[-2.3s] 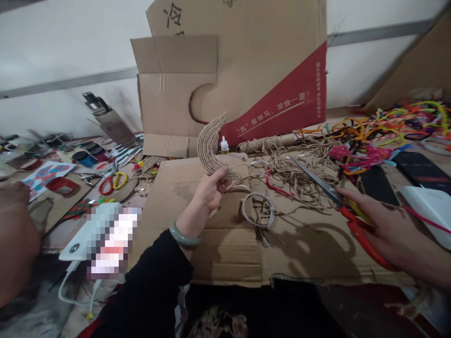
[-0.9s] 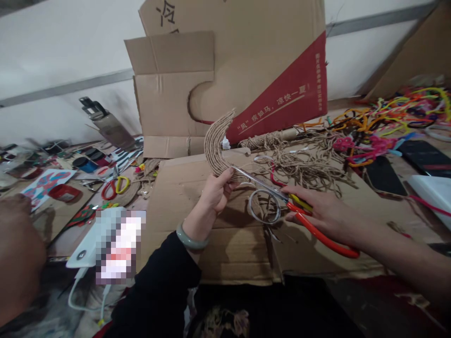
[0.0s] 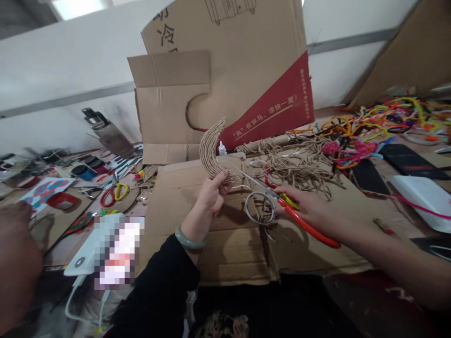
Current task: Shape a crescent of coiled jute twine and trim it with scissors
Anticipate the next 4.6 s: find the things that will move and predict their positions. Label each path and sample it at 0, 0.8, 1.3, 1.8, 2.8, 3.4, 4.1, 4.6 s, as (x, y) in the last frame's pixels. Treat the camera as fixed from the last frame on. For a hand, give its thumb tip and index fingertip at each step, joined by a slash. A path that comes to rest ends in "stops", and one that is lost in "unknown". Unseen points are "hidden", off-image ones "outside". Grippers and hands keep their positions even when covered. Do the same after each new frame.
jute twine crescent: (208, 156) (228, 177) (228, 204) (233, 202) (231, 208) (233, 208) (236, 200) (237, 197)
large red and yellow scissors: (281, 199) (291, 206) stops
left hand: (229, 171)/(224, 171) (245, 202)/(242, 196) (234, 220)/(229, 215) (243, 210)/(234, 208) (244, 213)/(236, 206) (242, 211)/(235, 204) (241, 214)/(241, 211) (244, 215)/(242, 212)
right hand: (274, 206)/(271, 194) (247, 174)/(247, 173) (241, 196)/(244, 199) (244, 201)/(246, 198) (247, 194)/(252, 191) (245, 196)/(251, 197) (258, 183)/(260, 189) (241, 203)/(246, 204)

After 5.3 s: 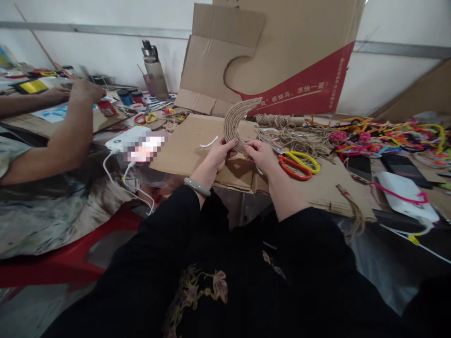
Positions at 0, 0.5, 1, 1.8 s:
right hand: (242, 147)/(243, 150) (242, 149)/(237, 141) stops

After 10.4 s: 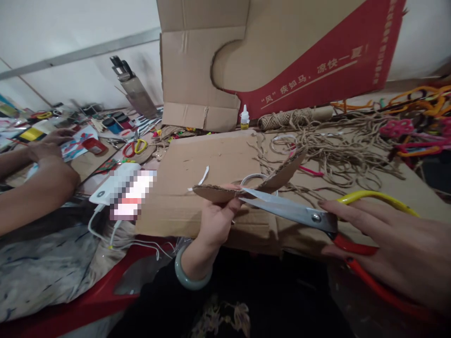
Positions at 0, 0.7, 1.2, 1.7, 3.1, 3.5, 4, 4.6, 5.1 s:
jute twine crescent: (243, 192) (241, 191) (245, 191) (245, 192) (238, 191) (238, 163) (265, 143) (269, 135) (255, 141)
large red and yellow scissors: hidden (315, 225) (325, 232) (330, 231) (336, 220) (327, 181) (324, 168) stops
left hand: (242, 196)/(239, 190) (241, 194)/(240, 187) (240, 201)/(238, 191) (241, 198)/(239, 192) (232, 195)/(231, 191) (237, 171)/(240, 163) (259, 142)/(266, 135) (257, 144)/(255, 129) (265, 141)/(259, 144)

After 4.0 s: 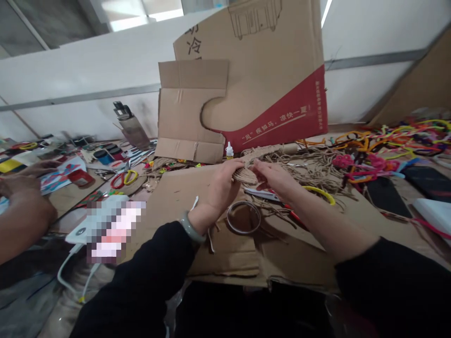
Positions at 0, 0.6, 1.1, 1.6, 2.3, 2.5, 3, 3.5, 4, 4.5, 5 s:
jute twine crescent: (245, 176) (249, 168) (238, 173) (235, 175) (242, 186) (240, 187) (241, 187) (240, 186) (233, 173) (233, 171) (238, 170)
left hand: (240, 174)/(245, 169) (240, 176)/(238, 163) (246, 173)/(242, 175) (244, 175)/(241, 175) (251, 183)/(249, 182) (251, 183)/(248, 182) (247, 179)/(249, 183) (247, 177)/(248, 181) (241, 176)/(240, 175) (239, 174)/(239, 176) (247, 178)/(245, 183)
right hand: (249, 161)/(248, 174) (251, 167)/(259, 174) (246, 172)/(249, 182) (244, 188)/(248, 192) (247, 166)/(253, 178) (253, 160)/(256, 175) (243, 174)/(251, 185) (247, 168)/(251, 185) (244, 184)/(243, 188) (246, 182)/(243, 185) (248, 180)/(244, 182)

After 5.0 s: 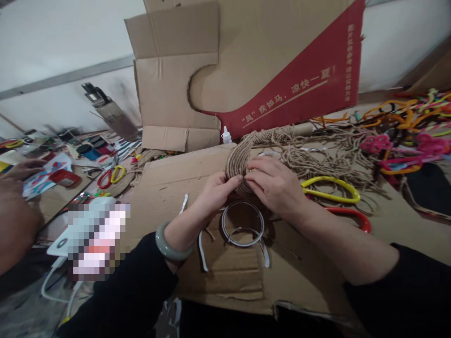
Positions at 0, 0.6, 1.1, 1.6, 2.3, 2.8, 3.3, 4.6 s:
jute twine crescent: (235, 165) (224, 166) (215, 162) (219, 158) (226, 156) (227, 149) (230, 181) (234, 180)
left hand: (246, 177)/(245, 181) (225, 162)/(227, 163) (215, 156)/(213, 160) (230, 166)/(226, 166) (236, 170)/(231, 174) (237, 170)/(232, 177) (241, 175)/(238, 179) (245, 180)/(242, 183)
right hand: (249, 178)/(243, 180) (256, 176)/(252, 182) (254, 170)/(258, 145) (245, 177)/(248, 184) (245, 177)/(251, 192) (244, 178)/(245, 188) (249, 171)/(251, 181) (273, 143)/(267, 161)

